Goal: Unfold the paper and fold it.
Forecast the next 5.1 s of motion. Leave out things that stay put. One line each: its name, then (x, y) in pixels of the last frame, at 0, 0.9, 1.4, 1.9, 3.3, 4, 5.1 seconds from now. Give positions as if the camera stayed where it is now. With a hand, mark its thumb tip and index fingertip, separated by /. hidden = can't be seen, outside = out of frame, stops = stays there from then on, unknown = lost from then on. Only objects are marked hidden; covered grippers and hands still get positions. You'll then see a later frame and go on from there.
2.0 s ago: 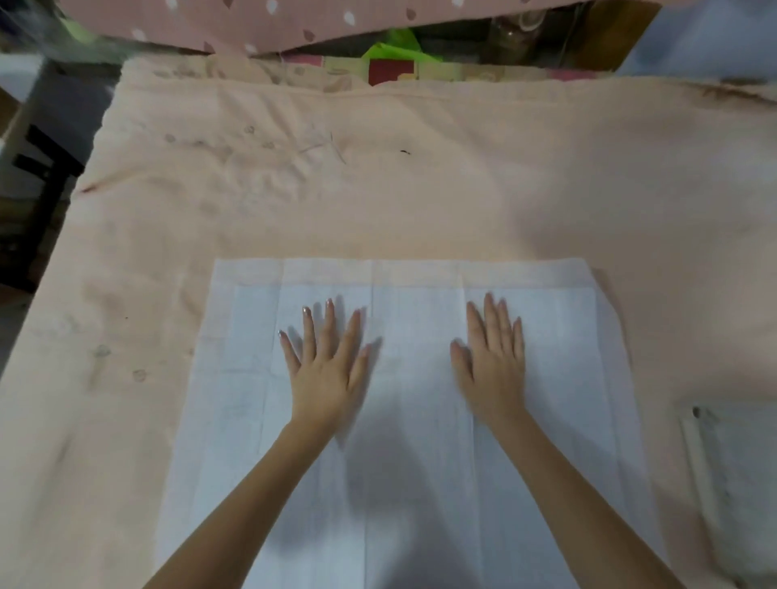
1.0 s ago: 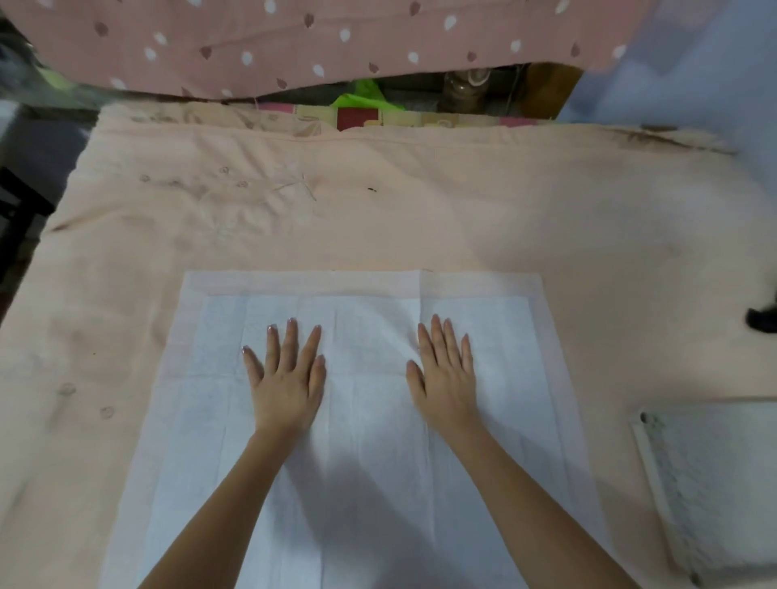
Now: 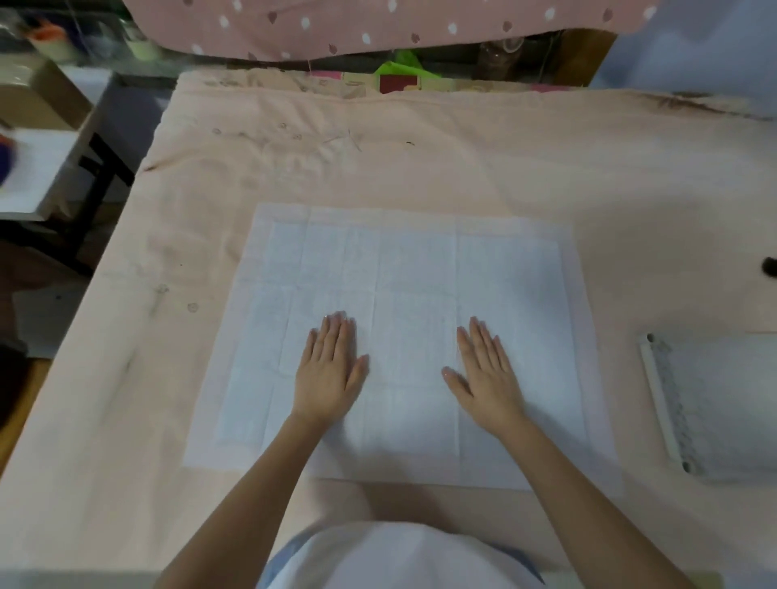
white and gray paper pad: (408, 335) (412, 350) (412, 355) (412, 328) (411, 306) (410, 306) (426, 308)
left hand: (362, 355)/(346, 319) (347, 479)/(354, 434) (300, 482)/(315, 454) (302, 347)/(301, 358) (346, 350)/(340, 321) (346, 349)/(340, 321) (375, 351)/(374, 319)
right hand: (445, 370)/(463, 331) (490, 476)/(469, 452) (522, 484)/(509, 467) (535, 374)/(532, 387) (454, 356)/(462, 330) (556, 365)/(565, 339) (418, 357)/(428, 330)

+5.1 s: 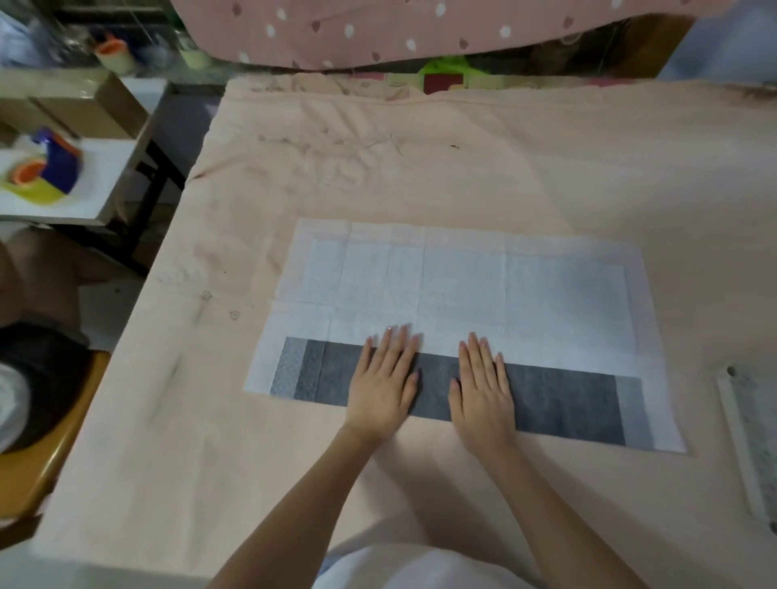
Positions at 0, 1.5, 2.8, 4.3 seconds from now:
white and gray paper pad: (467, 325) (463, 322) (457, 329) (450, 355)
left hand: (413, 370)/(413, 336) (336, 300)/(335, 269) (371, 226)/(366, 223) (422, 318)/(418, 287)
right hand: (458, 378)/(469, 348) (498, 324)/(504, 287) (554, 239)/(554, 239) (437, 316)/(447, 285)

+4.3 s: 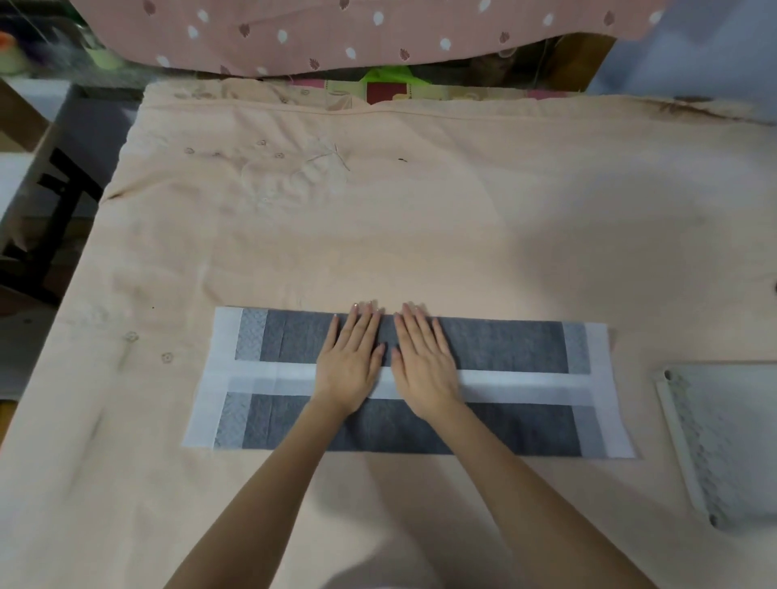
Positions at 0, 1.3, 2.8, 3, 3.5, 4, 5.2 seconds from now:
white and gray paper pad: (410, 381) (396, 382) (426, 380) (422, 380) (428, 378) (424, 383) (456, 389)
left hand: (379, 346)/(373, 313) (380, 338)/(372, 305) (369, 340)/(361, 308) (305, 333)/(296, 302) (237, 322)/(214, 300) (247, 315)/(223, 314) (345, 301)/(336, 304)
right hand: (394, 344)/(403, 310) (568, 344)/(582, 318) (391, 337)/(401, 305) (391, 338)/(401, 306) (386, 337)/(401, 303) (189, 464)/(227, 430) (359, 423)/(369, 444)

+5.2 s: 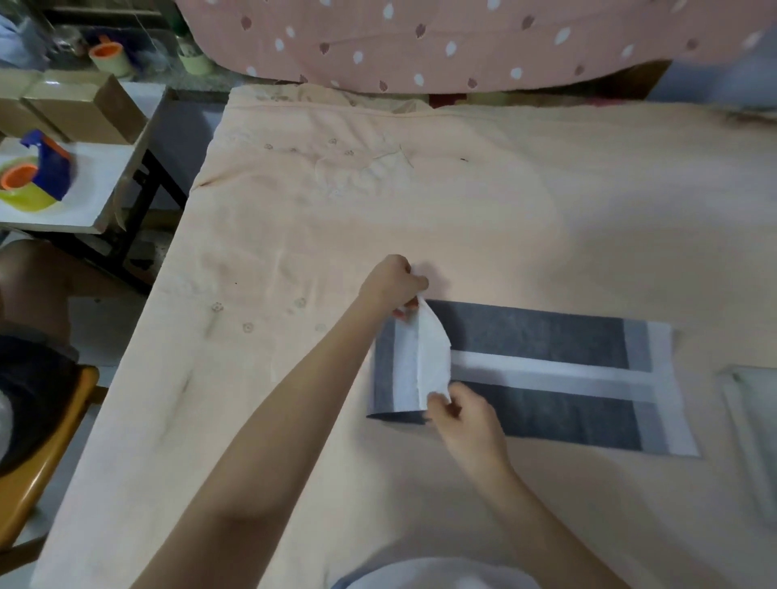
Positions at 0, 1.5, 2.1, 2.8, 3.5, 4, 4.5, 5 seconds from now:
left hand: (418, 284)/(411, 285) (440, 345)/(425, 313) (430, 341)/(423, 313) (461, 331)/(454, 305) (404, 362)/(395, 330) (402, 388)/(401, 360) (406, 392)/(398, 360) (417, 366)/(394, 367)
right hand: (432, 395)/(440, 417) (494, 427)/(502, 442) (435, 324)/(444, 295) (472, 327)/(483, 298) (470, 330)/(483, 299) (404, 380)/(410, 345) (468, 396)/(477, 363) (483, 400)/(489, 369)

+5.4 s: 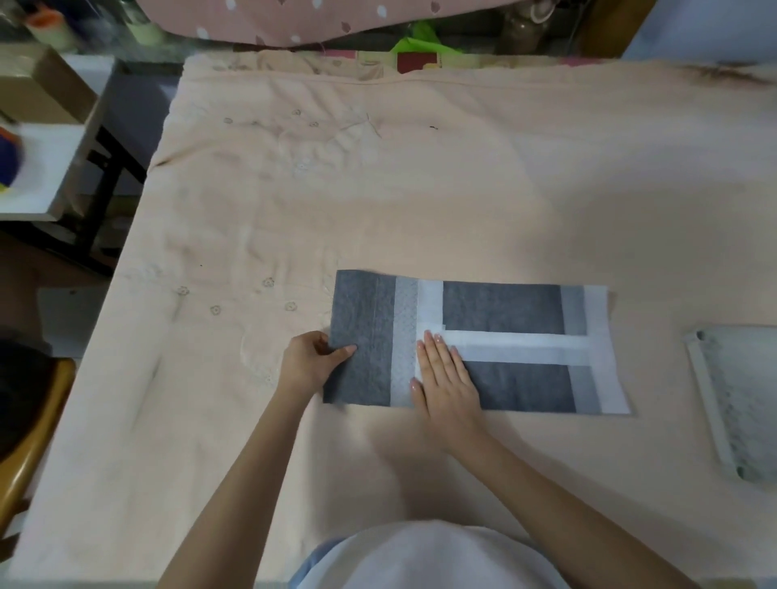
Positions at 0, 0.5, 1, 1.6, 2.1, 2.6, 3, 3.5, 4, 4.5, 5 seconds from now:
white and gray paper pad: (474, 342) (402, 344) (396, 344) (400, 346) (388, 346) (373, 347) (358, 344) (348, 343) stops
left hand: (353, 348)/(336, 356) (280, 353)/(256, 365) (342, 367)/(332, 337) (448, 345)/(428, 309) (510, 308)/(482, 301) (455, 311)/(456, 318) (416, 303)/(406, 310) (370, 312)/(355, 322) (403, 321)/(388, 286) (396, 335)/(385, 299) (406, 318)/(397, 294)
right hand: (418, 377)/(427, 349) (347, 383)/(354, 344) (487, 385)/(507, 355) (520, 379)/(536, 394) (481, 371)/(485, 371) (461, 377)/(465, 378) (416, 371)/(425, 371) (352, 384)/(361, 375) (412, 327)/(426, 294) (389, 309)/(395, 280) (431, 310)/(444, 281)

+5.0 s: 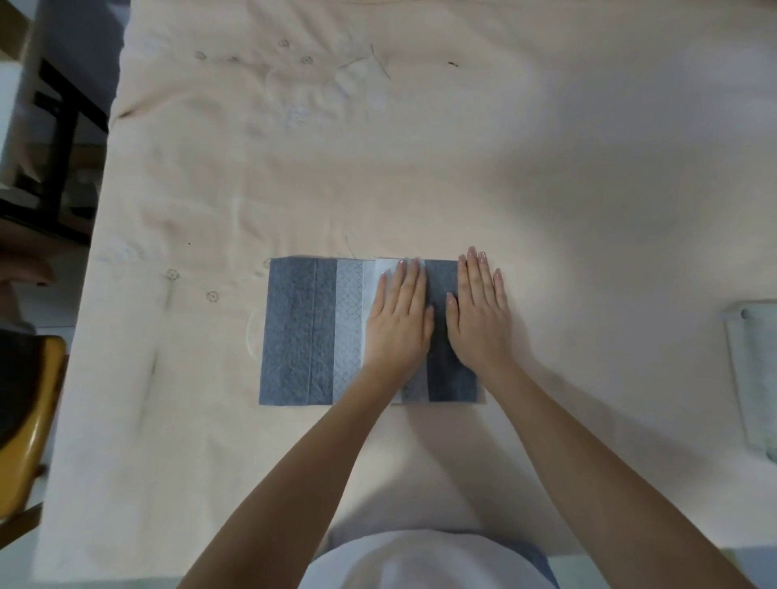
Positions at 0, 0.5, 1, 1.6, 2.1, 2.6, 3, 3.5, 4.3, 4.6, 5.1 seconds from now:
white and gray paper pad: (369, 329) (371, 330) (370, 333) (371, 341) (371, 337) (373, 336) (383, 319) (410, 270) (397, 390) stops
left hand: (429, 304)/(416, 274) (402, 296)/(384, 259) (399, 355)/(385, 320) (354, 345)/(357, 305) (288, 321)/(266, 320) (291, 328)/(284, 321) (292, 306)/(277, 307) (271, 296)/(278, 279) (268, 381)/(267, 356) (317, 385)/(310, 374) (308, 385)/(313, 373)
right hand: (455, 293)/(469, 259) (455, 293)/(468, 260) (430, 324)/(444, 286) (472, 354)/(477, 324) (457, 315)/(468, 317) (457, 325)/(461, 313) (475, 305)/(475, 297) (527, 284)/(532, 275) (522, 373)/(524, 360) (486, 379)/(487, 381) (497, 385)/(484, 375)

